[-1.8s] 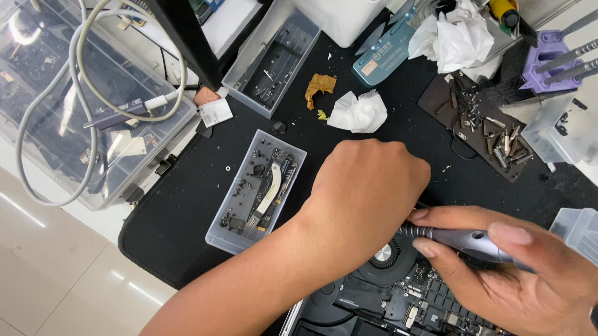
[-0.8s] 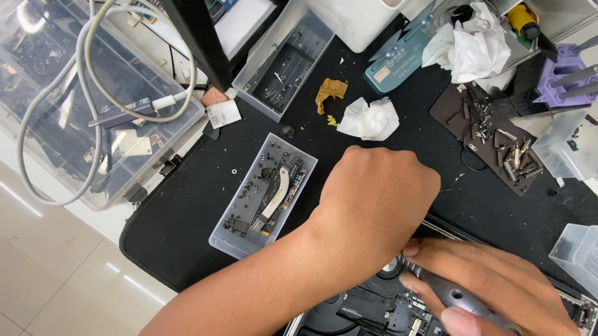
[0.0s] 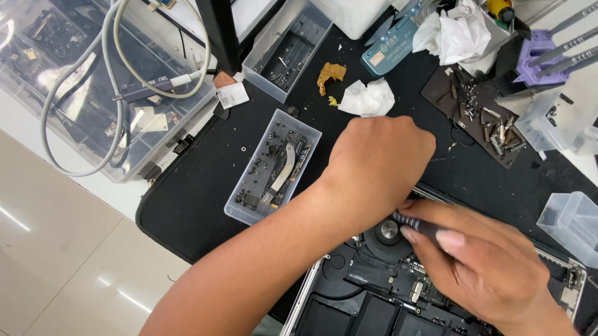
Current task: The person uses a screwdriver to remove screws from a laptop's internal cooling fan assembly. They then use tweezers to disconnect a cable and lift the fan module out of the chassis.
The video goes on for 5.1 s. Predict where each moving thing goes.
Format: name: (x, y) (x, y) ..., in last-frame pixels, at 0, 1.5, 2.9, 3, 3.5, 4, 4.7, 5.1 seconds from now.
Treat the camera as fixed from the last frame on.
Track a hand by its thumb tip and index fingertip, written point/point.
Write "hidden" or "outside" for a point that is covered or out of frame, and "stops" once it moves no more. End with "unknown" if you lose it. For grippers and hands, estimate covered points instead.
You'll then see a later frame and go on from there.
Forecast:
gray metal precision screwdriver: (428, 229) (428, 222) (433, 227) (434, 224) (449, 215) (451, 218) (417, 221) (433, 213)
left hand: (393, 160)/(402, 167) (386, 179)/(397, 154) (384, 150)/(397, 148) (381, 172)/(399, 147) (386, 180)/(397, 141) (384, 178)/(397, 142) (388, 186)/(400, 140) (387, 187)/(401, 140)
right hand: (404, 238)/(445, 226) (398, 219)/(449, 206) (412, 228)/(454, 213) (411, 219)/(458, 212) (407, 212)/(476, 193) (417, 207)/(467, 195) (423, 223)/(476, 225) (448, 202)/(522, 225)

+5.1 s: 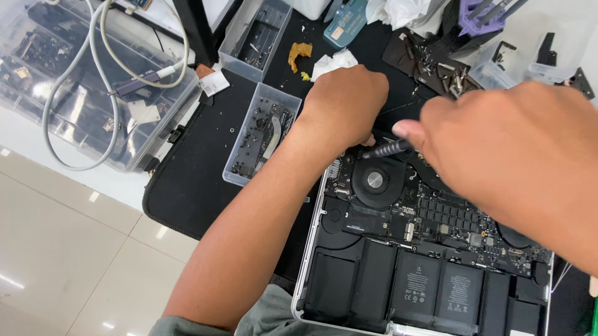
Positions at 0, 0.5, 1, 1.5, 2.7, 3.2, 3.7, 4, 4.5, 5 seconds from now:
gray metal precision screwdriver: (400, 147) (375, 153) (385, 151) (382, 153) hidden hidden hidden hidden hidden hidden
left hand: (363, 144)/(367, 100) (361, 132)/(369, 99) (366, 139)/(376, 99) (365, 134)/(373, 102) (362, 99)/(370, 102) (356, 103)/(365, 106) (354, 104)/(365, 106) (356, 108)/(365, 108) (356, 112)/(366, 108) (357, 106)/(362, 109)
right hand: (409, 132)/(472, 139) (386, 152)/(440, 161) (395, 139)/(453, 162) (394, 145)/(448, 158) (450, 143)/(420, 155) (454, 159)/(412, 163) (444, 149)/(409, 157) (445, 164)/(428, 181) (436, 160)/(415, 171) (436, 161)/(420, 177)

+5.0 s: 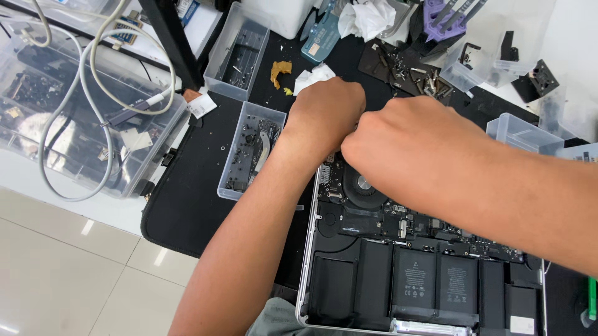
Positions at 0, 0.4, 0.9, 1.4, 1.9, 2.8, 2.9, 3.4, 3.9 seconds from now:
gray metal precision screwdriver: hidden hidden hidden hidden (421, 122) (537, 82) (535, 84) (526, 83) (543, 80)
left hand: (337, 114)/(343, 116) (336, 125)/(350, 119) (336, 118)/(348, 121) (341, 118)/(344, 119) (352, 150)/(350, 127) (395, 165)/(385, 138) (402, 166)/(391, 137) (406, 160)/(393, 133) (417, 143)/(410, 118)
right hand: (413, 158)/(400, 174) (409, 164)/(398, 189) (397, 164)/(394, 187) (401, 150)/(393, 165) (447, 102)/(422, 97) (531, 80)/(532, 78) (529, 81)/(525, 82) (516, 82)/(519, 81) (537, 79)/(539, 78)

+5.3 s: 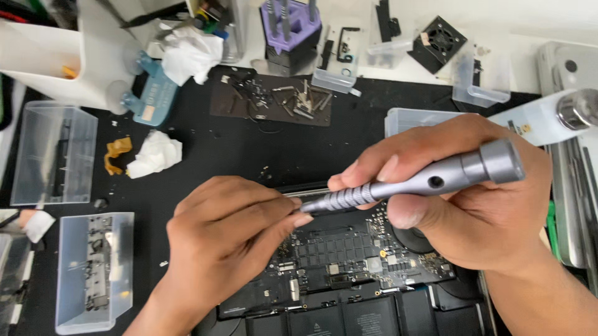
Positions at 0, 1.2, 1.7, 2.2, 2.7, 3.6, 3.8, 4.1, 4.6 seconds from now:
gray metal precision screwdriver: (416, 183) (371, 228) (526, 199) (505, 203) (469, 204) (462, 210) (514, 213) (580, 244) (549, 254)
left hand: (306, 215)/(294, 210) (329, 235)/(322, 230) (353, 257)/(340, 210) (345, 233)/(338, 219) (342, 236)/(334, 223) (339, 235)/(331, 221) (338, 236)/(330, 222) (344, 240)/(338, 228) (350, 243)/(343, 230)
right hand: (392, 211)/(394, 174) (346, 249)/(350, 208) (469, 213)/outside (459, 208)/(567, 186) (434, 208)/(515, 198) (432, 214)/(507, 208) (469, 213)/(581, 207) (532, 239)/(562, 232) (505, 250)/outside

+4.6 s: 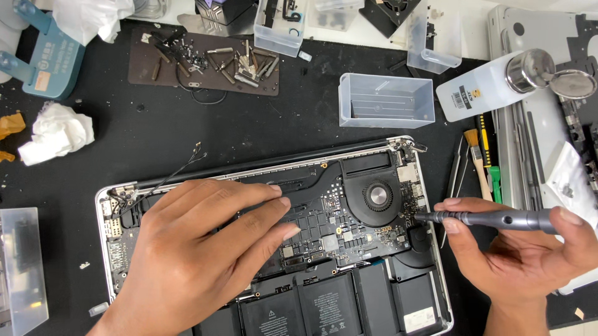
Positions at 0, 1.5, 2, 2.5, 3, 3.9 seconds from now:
gray metal precision screwdriver: (491, 219) (478, 219) (475, 221) (472, 222) (475, 224) (479, 223)
right hand: (451, 217)/(551, 216) (446, 223)/(523, 216) (430, 229)/(518, 222) (440, 225)/(516, 224) (450, 240)/(522, 222) (437, 234)/(532, 222)

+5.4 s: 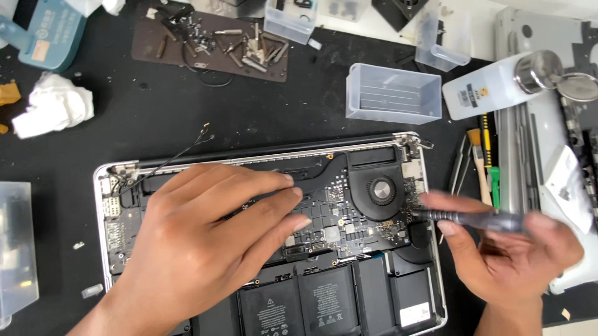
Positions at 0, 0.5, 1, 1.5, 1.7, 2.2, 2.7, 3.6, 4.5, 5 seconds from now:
gray metal precision screwdriver: (474, 219) (475, 212) (488, 219) (481, 216) (486, 218) (482, 216) (474, 230) (473, 225) (473, 223) (480, 223)
right hand: (446, 226)/(524, 220) (443, 212)/(525, 213) (440, 211)/(534, 215) (439, 224)/(523, 217) (444, 212)/(528, 215) (446, 217)/(532, 211) (440, 231)/(518, 231) (446, 224)/(523, 231) (446, 222)/(523, 223) (443, 224)/(525, 217)

